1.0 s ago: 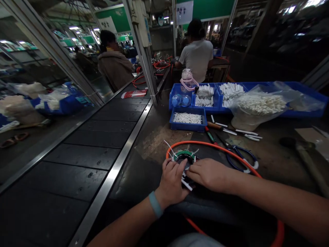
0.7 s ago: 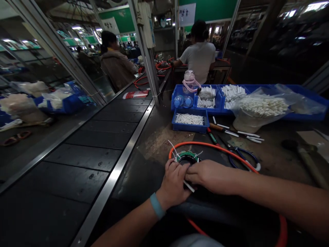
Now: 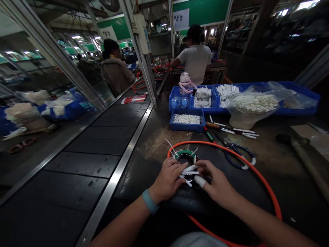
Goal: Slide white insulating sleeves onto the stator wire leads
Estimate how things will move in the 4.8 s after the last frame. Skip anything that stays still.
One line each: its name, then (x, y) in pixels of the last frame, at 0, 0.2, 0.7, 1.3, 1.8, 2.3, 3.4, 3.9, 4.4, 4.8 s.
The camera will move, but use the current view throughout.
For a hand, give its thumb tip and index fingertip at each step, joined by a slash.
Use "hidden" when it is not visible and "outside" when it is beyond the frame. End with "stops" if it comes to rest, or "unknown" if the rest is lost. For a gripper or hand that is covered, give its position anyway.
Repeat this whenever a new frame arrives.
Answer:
left hand: (186, 180)/(188, 164) (189, 176)/(189, 166) (188, 172)/(189, 165) (182, 182)/(189, 165) (182, 183)/(190, 167) (183, 185)/(190, 168) (186, 177)/(191, 167) (188, 176)/(191, 166) (193, 185)/(190, 175) (192, 181)/(189, 179)
right hand: (199, 179)/(194, 168) (201, 184)/(202, 177) (204, 192)/(197, 187) (197, 183)/(188, 181) (198, 185)/(187, 179) (199, 186)/(187, 180) (208, 190)/(196, 183) (206, 193)/(198, 189) (196, 174)/(192, 173) (197, 167)/(188, 171)

